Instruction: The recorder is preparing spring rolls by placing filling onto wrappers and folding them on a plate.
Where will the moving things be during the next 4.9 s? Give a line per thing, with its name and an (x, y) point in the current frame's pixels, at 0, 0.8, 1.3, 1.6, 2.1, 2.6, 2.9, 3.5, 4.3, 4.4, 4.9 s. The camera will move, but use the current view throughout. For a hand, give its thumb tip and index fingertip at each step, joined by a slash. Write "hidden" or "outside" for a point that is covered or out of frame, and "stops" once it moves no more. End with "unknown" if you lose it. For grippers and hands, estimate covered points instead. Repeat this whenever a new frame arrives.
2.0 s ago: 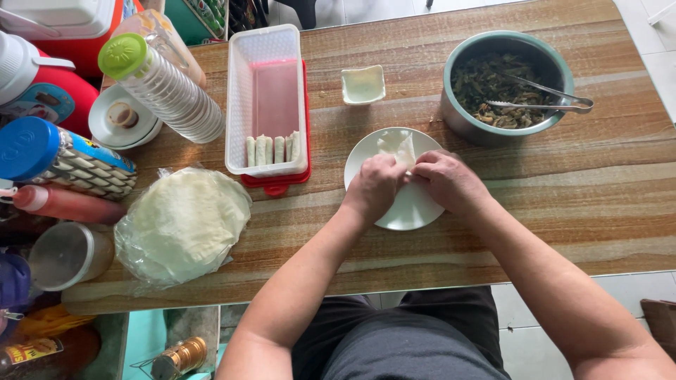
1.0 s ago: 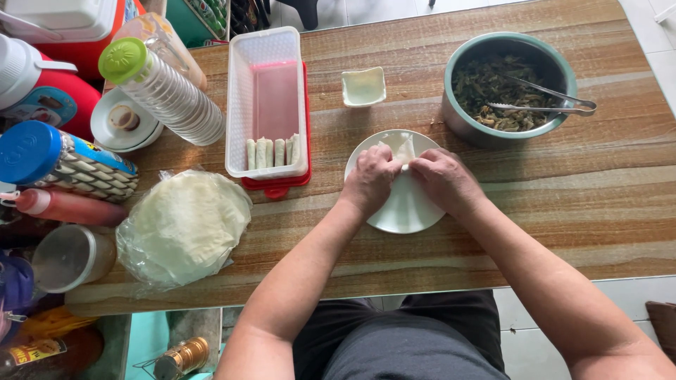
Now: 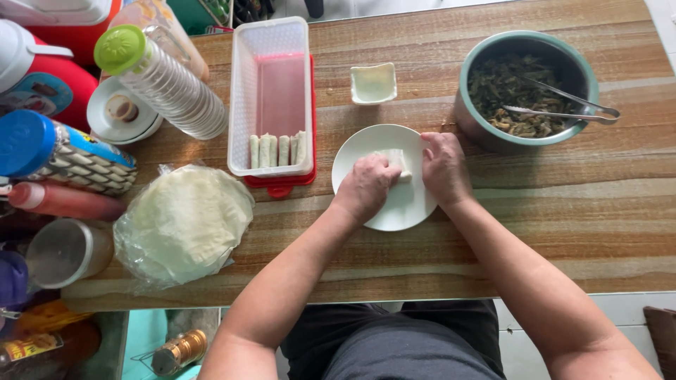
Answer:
white spring roll (wrapper with filling): (395, 167) (381, 167) (375, 166) (374, 169) (380, 166) (370, 166) (375, 168) (378, 172) (377, 169) (377, 168) (377, 162)
left hand: (388, 174)/(392, 174) (391, 195)/(384, 175) (400, 203)/(385, 181) (386, 199)/(382, 189) (393, 202)/(383, 173) (405, 213)/(381, 172) (404, 217)/(384, 175) (390, 206)/(380, 182) (383, 201)/(382, 182) (381, 199)/(382, 184) (379, 180)/(383, 178)
right hand: (423, 150)/(422, 138) (375, 88)/(367, 88) (413, 171)/(382, 161) (408, 168)/(377, 159) (368, 101)/(367, 92) (376, 165)/(366, 162) (392, 176)/(383, 169) (360, 110)/(372, 107) (397, 179)/(390, 168) (393, 177)/(388, 168) (392, 181)/(387, 169)

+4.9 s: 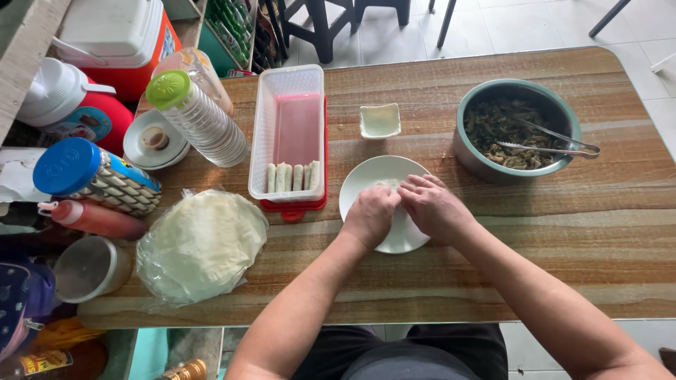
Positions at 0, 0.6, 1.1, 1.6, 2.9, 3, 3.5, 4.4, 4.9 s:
white spring roll (wrapper with filling): (389, 187) (395, 188) (395, 188) (390, 189) (394, 184) (395, 183) (390, 179) (392, 166) (369, 144)
left hand: (391, 203)/(394, 202) (392, 199)/(396, 199) (386, 202)/(390, 202) (410, 223)/(394, 191) (384, 188)/(390, 185) (383, 184)/(389, 187) (384, 181)/(383, 183) (382, 174)/(381, 177) (361, 154)/(358, 150)
right hand: (403, 204)/(398, 193) (403, 205)/(399, 200) (406, 199)/(402, 193) (405, 195)/(401, 194) (403, 188)/(401, 188) (404, 185)/(400, 186) (400, 184)/(396, 180) (404, 174)/(395, 165) (385, 140)/(381, 134)

